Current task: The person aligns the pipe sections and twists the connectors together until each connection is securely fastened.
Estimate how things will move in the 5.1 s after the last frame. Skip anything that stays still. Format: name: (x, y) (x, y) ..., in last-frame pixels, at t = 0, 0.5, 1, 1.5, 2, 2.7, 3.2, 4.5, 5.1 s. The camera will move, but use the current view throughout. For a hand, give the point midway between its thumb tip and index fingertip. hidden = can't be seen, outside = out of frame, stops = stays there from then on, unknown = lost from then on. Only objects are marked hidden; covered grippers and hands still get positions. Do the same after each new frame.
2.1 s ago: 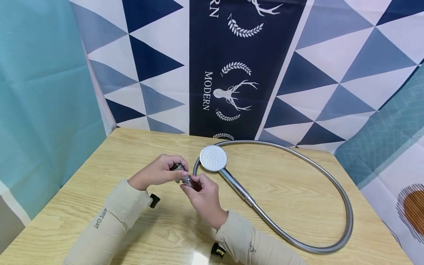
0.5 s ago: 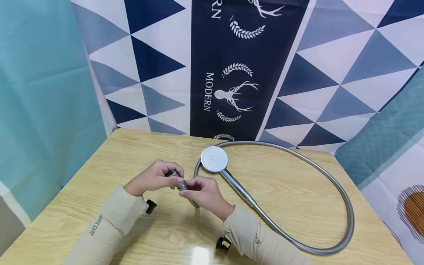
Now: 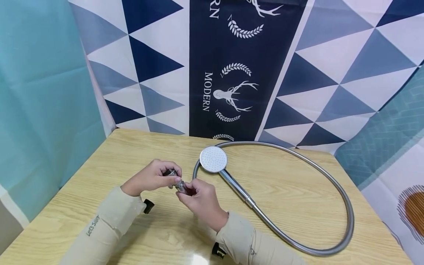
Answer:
small chrome valve fitting: (173, 175) (173, 176) (176, 177) (180, 174) (179, 174) (181, 174) (181, 174) (187, 177) (183, 179)
chrome shower hose end with connector nut: (182, 187) (181, 187) (184, 190) (188, 186) (188, 187) (189, 186) (190, 187) (195, 189) (192, 192)
left hand: (187, 179) (188, 180) (191, 181) (195, 179) (195, 178) (195, 179) (196, 178) (201, 178) (197, 180)
right hand: (188, 192) (187, 194) (188, 191) (192, 188) (192, 186) (193, 187) (193, 187) (200, 190) (195, 193)

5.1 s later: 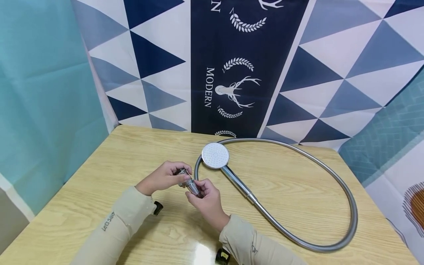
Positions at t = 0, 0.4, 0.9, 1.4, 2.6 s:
small chrome valve fitting: (184, 175) (180, 173) (183, 172) (186, 167) (188, 167)
chrome shower hose end with connector nut: (193, 188) (190, 184) (193, 184) (194, 178) (195, 177)
right hand: (196, 189) (193, 187) (197, 187) (200, 179) (202, 179)

